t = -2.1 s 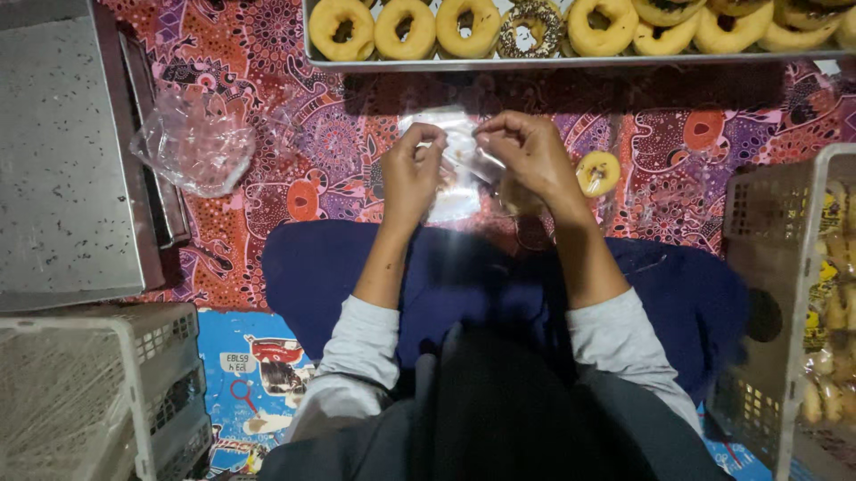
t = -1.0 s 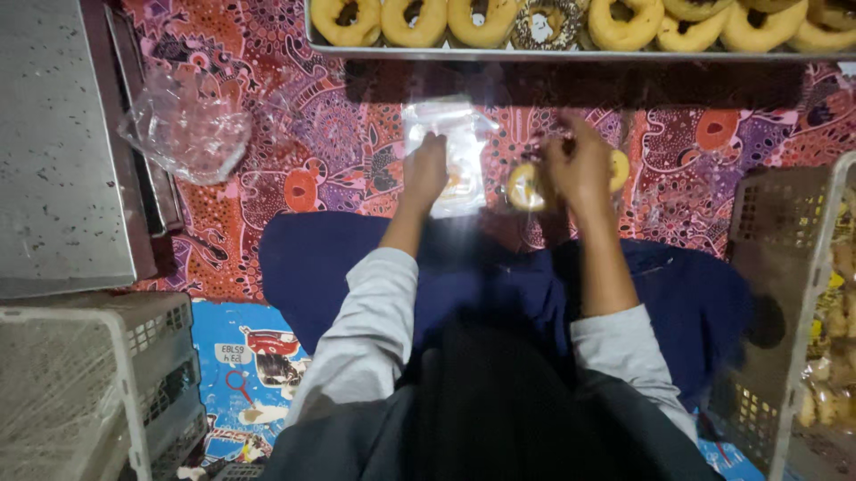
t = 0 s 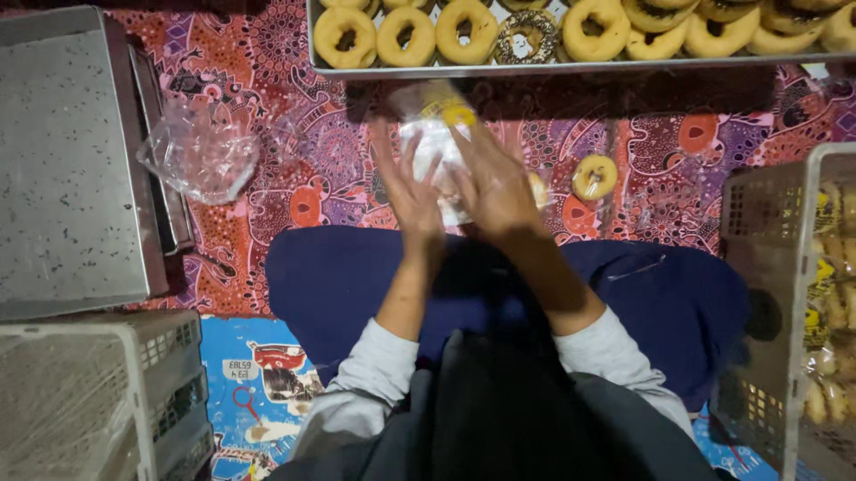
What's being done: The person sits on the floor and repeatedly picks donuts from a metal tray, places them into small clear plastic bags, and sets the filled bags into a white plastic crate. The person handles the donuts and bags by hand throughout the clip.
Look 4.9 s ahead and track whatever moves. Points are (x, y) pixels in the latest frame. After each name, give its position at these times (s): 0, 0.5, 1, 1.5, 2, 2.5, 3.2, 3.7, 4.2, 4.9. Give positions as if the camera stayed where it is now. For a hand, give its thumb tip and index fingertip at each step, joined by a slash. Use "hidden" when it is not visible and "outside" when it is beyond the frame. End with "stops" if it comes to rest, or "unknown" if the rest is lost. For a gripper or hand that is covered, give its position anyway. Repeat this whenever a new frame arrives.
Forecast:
chocolate sprinkle donut: hidden outside (436, 132) (373, 208) (322, 302) (332, 290) (325, 294) (326, 279) (291, 252) (595, 168)
clear plastic bag with yellow logo: (439, 123) (425, 127) (422, 123) (367, 206) (321, 297) (327, 285) (325, 291) (324, 272) (292, 254) (591, 170)
left hand: (439, 179)/(409, 143) (374, 100)/(409, 96) (364, 107)/(400, 67) (392, 244)/(382, 223) (292, 290)/(295, 271) (294, 285)/(298, 272) (299, 282)/(298, 268) (287, 304)/(266, 289) (270, 293)/(278, 299) (444, 160)/(444, 154)
right hand: (451, 170)/(454, 128) outside (444, 167)/(460, 108) (397, 221)/(386, 190) (302, 303)/(291, 291) (340, 243)/(324, 221) (298, 297)/(280, 276) (336, 282)/(325, 260) (338, 253)/(341, 252) (617, 155)/(634, 147)

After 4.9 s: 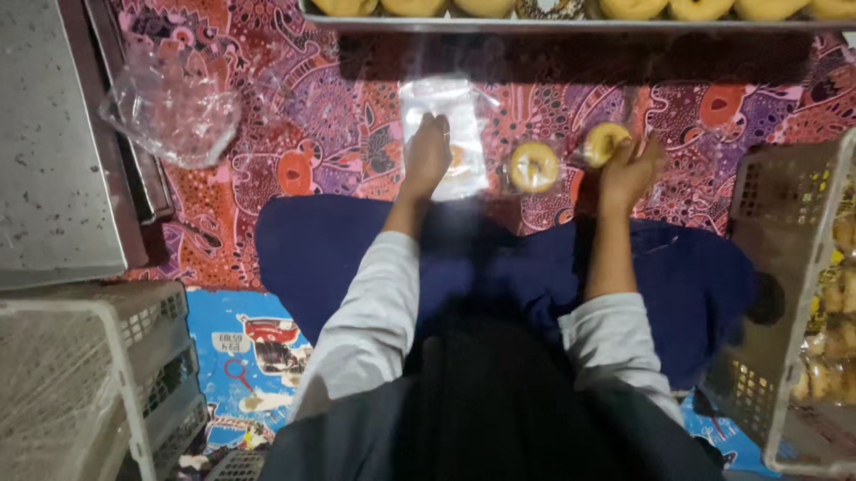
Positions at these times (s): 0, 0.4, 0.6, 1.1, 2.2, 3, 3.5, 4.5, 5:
chocolate sprinkle donut: (606, 143) (604, 161) stops
chocolate sprinkle donut: hidden hidden hidden hidden (507, 80) (262, 225) (227, 332) (282, 294) (376, 225)
clear plastic bag with yellow logo: (602, 144) (602, 165) stops
clear plastic bag with yellow logo: (441, 134) (454, 127) (470, 129) (475, 127) (478, 42) (258, 220) (232, 324) (286, 289) (377, 223)
left hand: (443, 129)/(443, 123) (467, 146)/(449, 118) (451, 127)/(435, 99) (469, 107)/(449, 74) (480, 71)/(511, 45) (305, 229)/(286, 219) (249, 288)/(258, 280) (269, 293)/(279, 291) (360, 246)/(357, 246)
right hand: (632, 131)/(651, 122) (482, 125)/(479, 117) (505, 156)/(520, 117) (505, 179)/(485, 150) (497, 118)/(535, 41) (327, 210)/(316, 174) (258, 309)/(236, 297) (315, 254)/(313, 253) (426, 214)/(428, 216)

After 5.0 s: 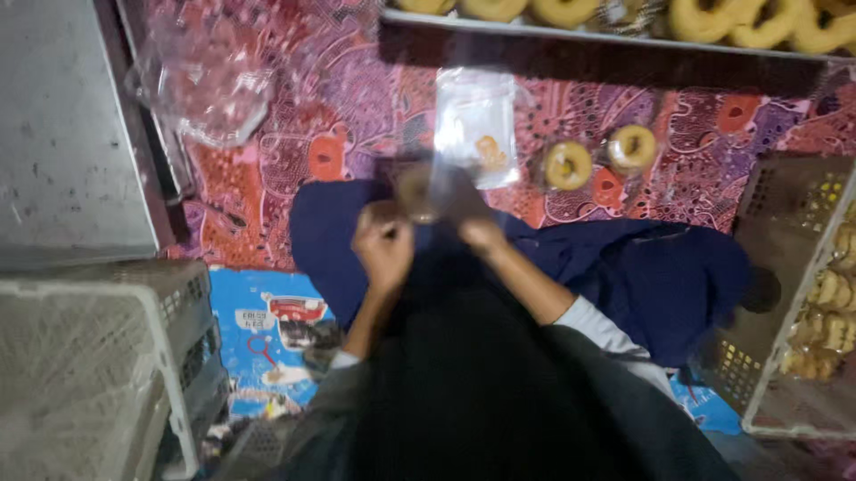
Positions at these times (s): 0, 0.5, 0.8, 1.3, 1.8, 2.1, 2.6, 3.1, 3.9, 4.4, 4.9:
chocolate sprinkle donut: (417, 191) (636, 139) stops
chocolate sprinkle donut: (701, 16) (701, 16) (701, 16) (701, 16) outside (607, 139) (497, 156) (496, 159) (482, 160) (362, 287) (360, 281)
clear plastic bag with yellow logo: (417, 188) (629, 141) stops
clear plastic bag with yellow logo: hidden (473, 126) (485, 123) (520, 87) (460, 82) (447, 75) (433, 95) (465, 119) (463, 126) (362, 259) (357, 260)
left hand: (397, 213)/(394, 213) (477, 123)/(479, 118) (500, 134)/(489, 111) (539, 164)/(537, 139) (445, 56)/(448, 40) (400, 64)/(443, 38) (388, 83)/(406, 53) (435, 134)/(453, 53) (509, 252)/(459, 202) (329, 267)/(337, 255) (315, 285)/(319, 263)
right hand: (461, 182)/(462, 184) (638, 128)/(673, 111) (514, 118)/(516, 104) (545, 163)/(554, 134) outside (599, 166)/(629, 90) (507, 188)/(533, 138) (484, 194)/(529, 136) (490, 193)/(505, 131) (364, 303)/(364, 294) (383, 243)/(378, 210)

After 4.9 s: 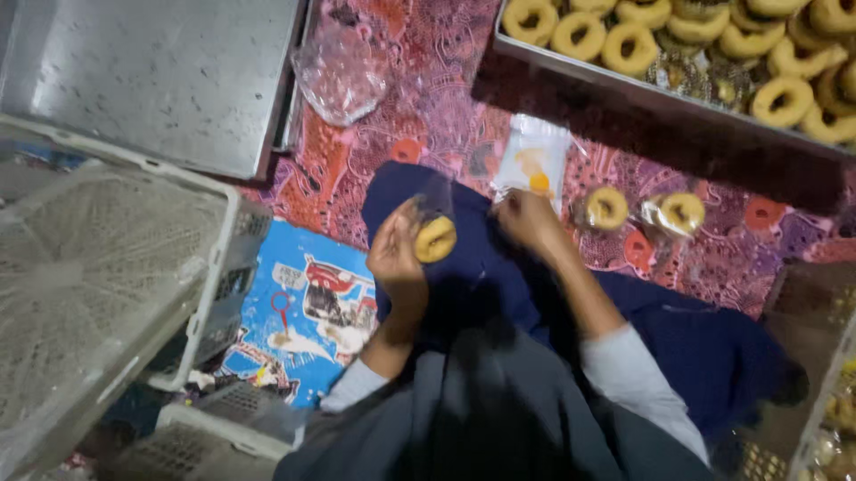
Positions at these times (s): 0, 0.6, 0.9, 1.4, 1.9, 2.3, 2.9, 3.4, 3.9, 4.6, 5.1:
chocolate sprinkle donut: (433, 239) (436, 210) (461, 221) (625, 252) stops
chocolate sprinkle donut: (629, 49) (629, 49) (629, 49) (629, 49) (629, 49) (629, 49) (633, 39) (519, 133) (474, 164) (421, 209) (437, 204)
clear plastic bag with yellow logo: (433, 226) (435, 207) (459, 227) (622, 255) (629, 254) stops
clear plastic bag with yellow logo: hidden hidden hidden (539, 158) (573, 142) (578, 99) (488, 107) (515, 116) (466, 162) (421, 205) (435, 195)
left hand: (410, 212)/(417, 199) (410, 202)/(416, 206) (444, 202)/(441, 211) (550, 148)/(554, 128) (571, 143)/(562, 96) (582, 152)/(592, 143) (458, 67)/(484, 67) (499, 86)/(512, 55) (485, 178)/(488, 162) (402, 182)/(414, 179) (416, 193)/(419, 180)
right hand: (470, 205)/(472, 181) (465, 186)/(462, 193) (494, 222)/(493, 221) (678, 225)/(682, 220) (588, 158)/(589, 143) (584, 138)/(600, 112) (615, 42)/(685, 4) (536, 153)/(556, 109) (501, 171)/(503, 149) (426, 200)/(421, 182) (450, 219)/(446, 185)

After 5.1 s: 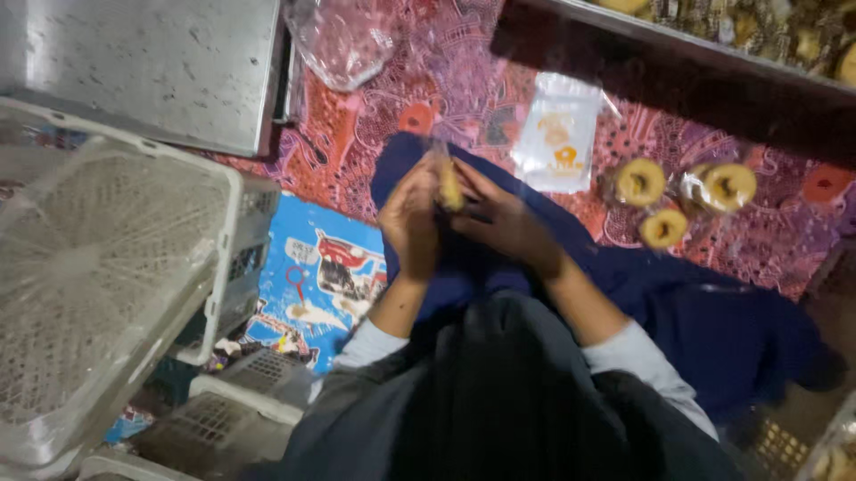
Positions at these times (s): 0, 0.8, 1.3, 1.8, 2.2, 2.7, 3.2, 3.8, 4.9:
chocolate sprinkle donut: (449, 187) (418, 113) (452, 48) (452, 77) (462, 132) (414, 210) (415, 209) (412, 189) (671, 217)
clear plastic bag with yellow logo: (447, 178) (418, 124) (450, 49) (453, 78) (460, 132) (414, 201) (412, 199) (412, 185) (669, 213)
left hand: (425, 183)/(429, 167) (378, 177)/(387, 181) (437, 73)/(428, 45) (451, 75)/(440, 56) (441, 125)/(431, 111) (388, 183)/(395, 185) (385, 186)/(398, 188) (376, 179)/(385, 183) (559, 129)/(563, 124)
right hand: (462, 206)/(458, 167) (467, 158)/(461, 178) (541, 145)/(548, 117) (518, 158)/(524, 134) (466, 137)/(463, 117) (464, 158)/(458, 152) (432, 186)/(434, 183) (439, 177)/(441, 177) (705, 174)/(704, 168)

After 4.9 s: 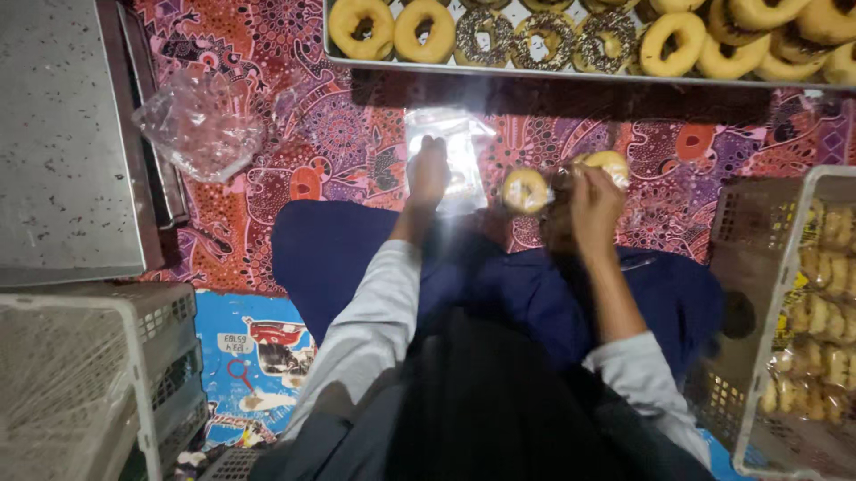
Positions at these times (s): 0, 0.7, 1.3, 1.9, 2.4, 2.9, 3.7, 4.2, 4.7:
chocolate sprinkle donut: (766, 8) outside outside (490, 158) (443, 164) (355, 286) (386, 254) (347, 283) (351, 271)
clear plastic bag with yellow logo: (566, 207) (571, 224) stops
clear plastic bag with yellow logo: (445, 155) (469, 164) (465, 135) (470, 138) (447, 159) (352, 285) (383, 252) (340, 280) (344, 263)
left hand: (442, 152)/(444, 146) (452, 152)/(449, 141) (436, 102)/(447, 104) (404, 112)/(434, 89) (461, 215)/(427, 197) (324, 279)/(335, 265) (316, 269)/(309, 251) (314, 273)/(320, 248) (298, 275)/(316, 260)
right hand: (576, 173)/(577, 164) (490, 184)/(495, 152) (715, 16)/outside (501, 197)/(533, 144) (455, 200)/(471, 177) (364, 286)/(366, 268) (379, 220)/(371, 203) (393, 194)/(386, 174) (355, 258)/(339, 244)

